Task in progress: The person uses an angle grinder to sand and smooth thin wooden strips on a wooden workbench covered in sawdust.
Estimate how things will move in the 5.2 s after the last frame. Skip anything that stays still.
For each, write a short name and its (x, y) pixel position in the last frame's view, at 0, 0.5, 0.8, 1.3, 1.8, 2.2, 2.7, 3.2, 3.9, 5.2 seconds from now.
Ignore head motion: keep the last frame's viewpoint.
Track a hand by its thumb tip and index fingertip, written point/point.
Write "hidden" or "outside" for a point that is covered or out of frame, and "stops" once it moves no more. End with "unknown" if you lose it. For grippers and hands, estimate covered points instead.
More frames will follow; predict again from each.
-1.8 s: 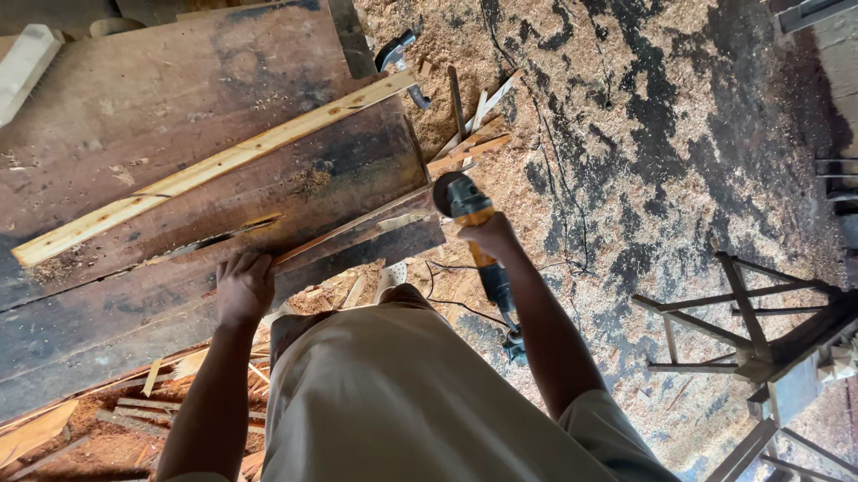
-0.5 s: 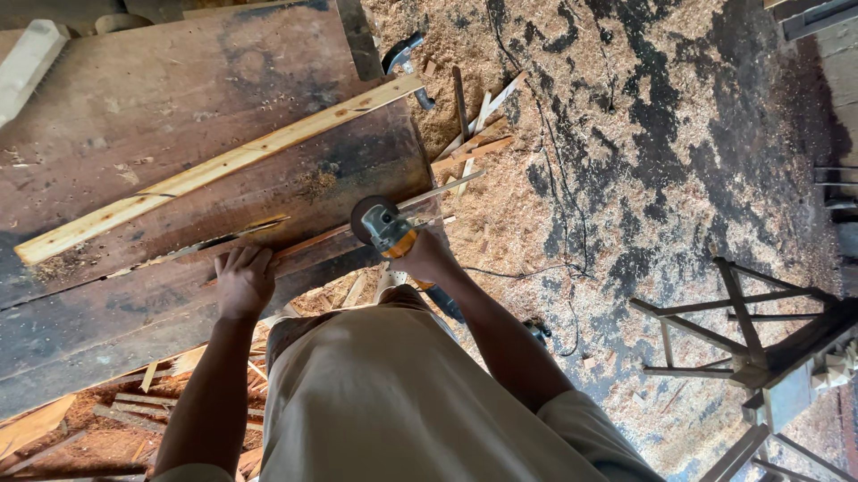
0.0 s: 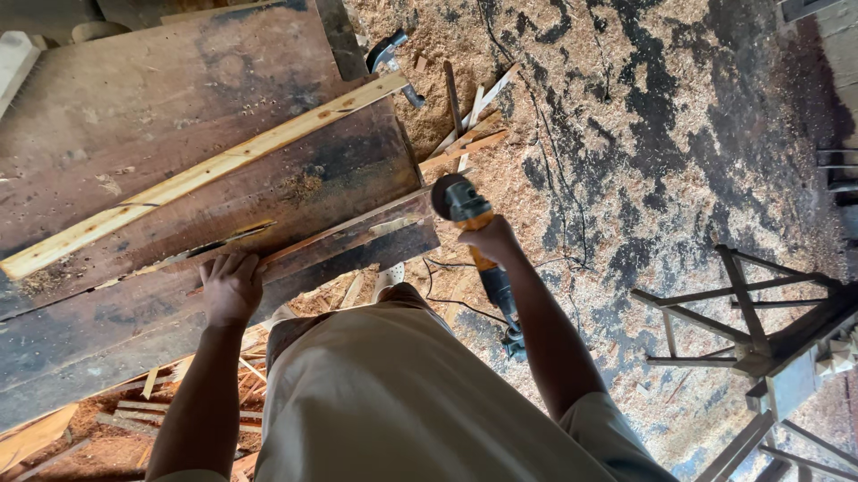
orange and black angle grinder: (479, 242) (510, 240) (453, 256) (369, 264) (418, 237) (476, 201) (476, 204) (398, 245) (419, 240) (420, 263)
thin pale and reddish wooden strip: (335, 230) (328, 230) (330, 232) (313, 234) (324, 227) (325, 225) (317, 244) (320, 236) (319, 234) (329, 227)
left hand: (260, 266)/(257, 261) (256, 270)/(256, 255) (274, 284)/(262, 257) (256, 276)/(258, 259) (253, 275)/(254, 261) (255, 274)/(257, 263) (255, 276)/(256, 262) (253, 273)/(252, 264) (255, 268)/(248, 261) (263, 271)/(256, 259)
right hand: (460, 245)/(471, 233) (493, 242)/(502, 237) (436, 269)/(443, 254) (362, 286)/(371, 268) (403, 254)/(414, 238) (460, 204)/(469, 194) (458, 207)/(466, 197) (383, 260)/(393, 246) (402, 256)/(412, 239) (408, 276)/(415, 264)

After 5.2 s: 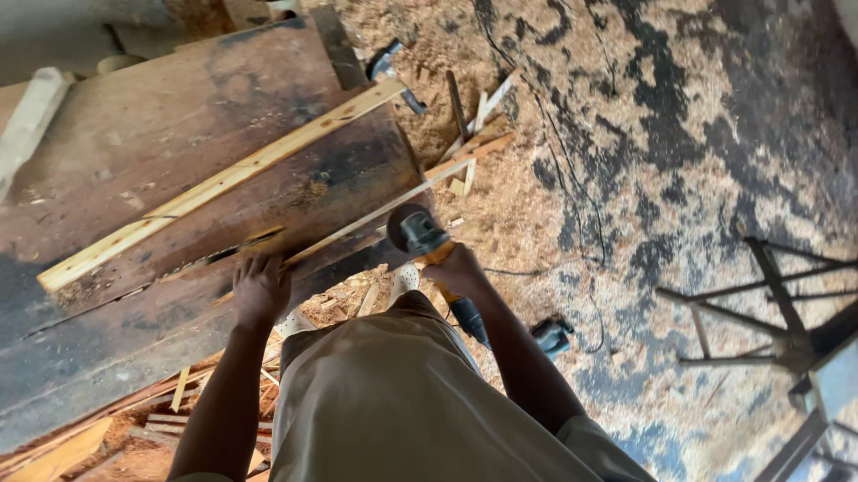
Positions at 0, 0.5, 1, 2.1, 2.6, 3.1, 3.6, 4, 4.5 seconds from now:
orange and black angle grinder: (437, 261) (389, 268) (418, 252) (533, 273) (503, 255) (501, 247) (478, 257) (439, 264) (386, 269)
thin pale and reddish wooden strip: (349, 228) (335, 242) (342, 236) (360, 230) (178, 128) (279, 286) (312, 259) stops
left hand: (287, 270)/(281, 258) (271, 277)/(271, 271) (269, 276)/(268, 272) (362, 238)/(346, 210) (227, 175)/(220, 176) (287, 273)/(291, 274) (300, 282)/(284, 252) (287, 270)/(288, 257) (289, 270)/(288, 263)
right hand: (425, 273)/(432, 263) (381, 288)/(392, 270) (405, 269)/(416, 253) (520, 266)/(522, 264) (487, 257)/(491, 253) (488, 253)/(492, 242) (463, 267)/(466, 253) (423, 277)/(427, 265) (383, 287)/(392, 273)

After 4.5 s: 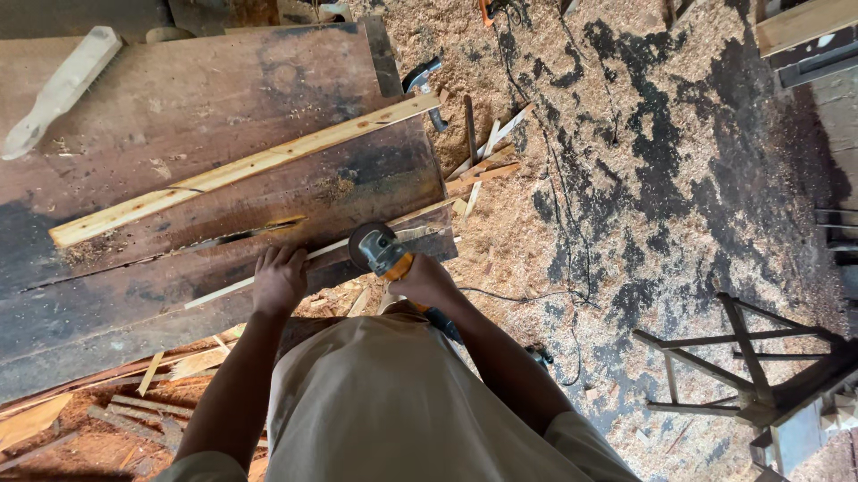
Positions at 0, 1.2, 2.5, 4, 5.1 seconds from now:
orange and black angle grinder: (398, 270) (481, 245) (450, 255) (454, 250) (509, 263)
left hand: (304, 261)/(304, 255) (306, 260)/(306, 257) (305, 260)/(304, 255) (303, 260)/(302, 254) (320, 277)/(312, 249)
right hand: (394, 288)/(403, 275) (465, 251)/(478, 240) (438, 270)/(447, 257) (439, 265)/(449, 252) (493, 264)/(500, 257)

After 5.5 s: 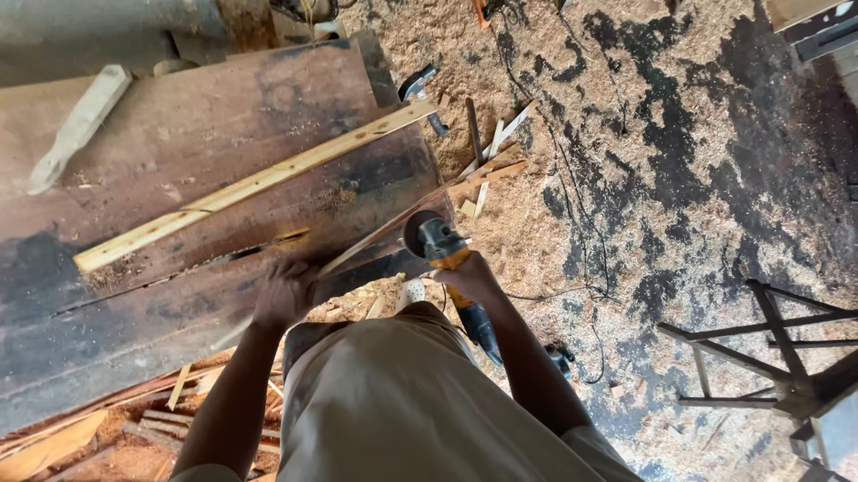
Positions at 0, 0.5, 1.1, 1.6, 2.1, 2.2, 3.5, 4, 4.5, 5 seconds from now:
orange and black angle grinder: (452, 268) (405, 278) (501, 254) (456, 263) (403, 278) (418, 275) (483, 259) (540, 288) (523, 297) (515, 296)
thin pale and reddish wooden strip: (330, 268) (329, 272) (333, 270) (331, 273) (331, 272) (333, 270) (333, 268) (376, 248) (427, 207) (476, 175)
left hand: (314, 284)/(316, 269) (310, 283)/(310, 278) (310, 281)/(308, 275) (312, 282)/(311, 274) (313, 282)/(311, 273) (312, 283)/(311, 275) (310, 278)/(310, 273) (277, 302)/(273, 292) (417, 215)/(419, 197) (240, 208)/(224, 177)
right hand: (438, 279)/(445, 269) (400, 296)/(413, 283) (483, 257)/(491, 250) (439, 273)/(450, 260) (397, 298)/(409, 286) (408, 291)/(417, 276) (468, 267)/(479, 256) (528, 283)/(531, 281) (511, 291)/(514, 285) (503, 295)/(505, 290)

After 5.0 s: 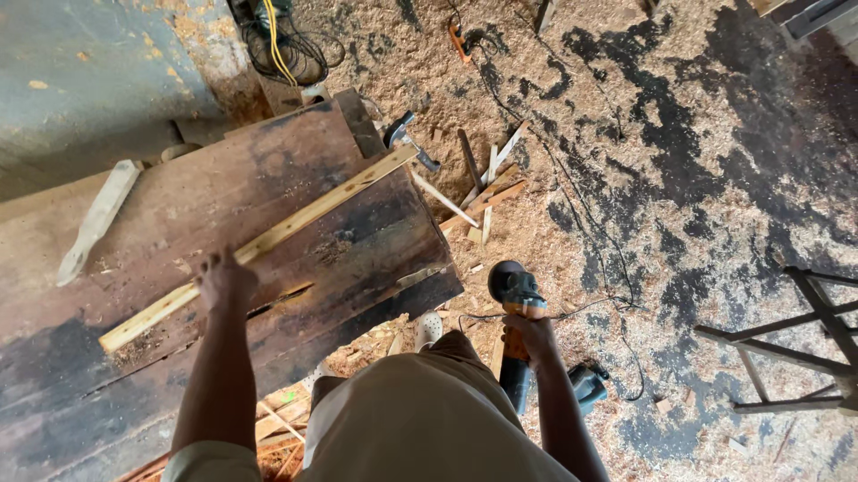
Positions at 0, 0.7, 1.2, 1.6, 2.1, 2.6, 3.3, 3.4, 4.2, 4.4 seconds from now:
orange and black angle grinder: (520, 320) (508, 313) (454, 315) (418, 308) (453, 291) (456, 280) (447, 281) (455, 279) (478, 268) (474, 269)
yellow knotty wooden strip: (261, 244) (316, 264) (362, 297) (346, 306) (360, 297) stops
left hand: (244, 273)/(228, 247) (298, 287)/(292, 285) (332, 308)/(329, 301) (322, 321)/(320, 311) (321, 322)/(319, 314) (319, 321)/(315, 312) stops
right hand: (507, 321)/(510, 316) (491, 315)/(494, 309) (441, 326)/(444, 314) (414, 328)/(424, 314) (440, 308)/(453, 294) (443, 295)/(455, 281) (435, 299)/(447, 286) (444, 295)/(456, 283) (463, 282)/(477, 271) (456, 285)/(472, 273)

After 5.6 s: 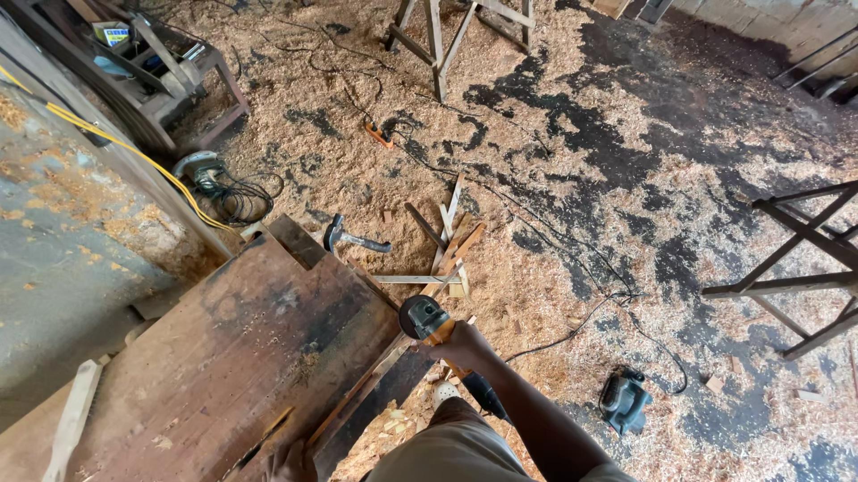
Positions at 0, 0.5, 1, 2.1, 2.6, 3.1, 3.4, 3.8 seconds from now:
orange and black angle grinder: (444, 339) (449, 344) (460, 350) (508, 368) (484, 360) (478, 360) (471, 364) (465, 367)
yellow knotty wooden strip: (346, 402) (345, 403) (337, 411) (321, 404) (333, 431) (331, 439) (304, 444) outside
left hand: (308, 444)/(302, 434) (309, 449)/(297, 434) (313, 443)/(300, 425) (322, 421)/(313, 406) (335, 448)/(318, 430) (327, 461)/(321, 455) (308, 466)/(316, 472) (345, 474)/(352, 481)
right hand: (423, 355)/(440, 343) (427, 359)/(443, 350) (448, 366)/(458, 354) (492, 378)/(501, 376) (472, 373)/(482, 367) (466, 377)/(476, 368) (458, 378)/(468, 372) (456, 380)/(462, 370)

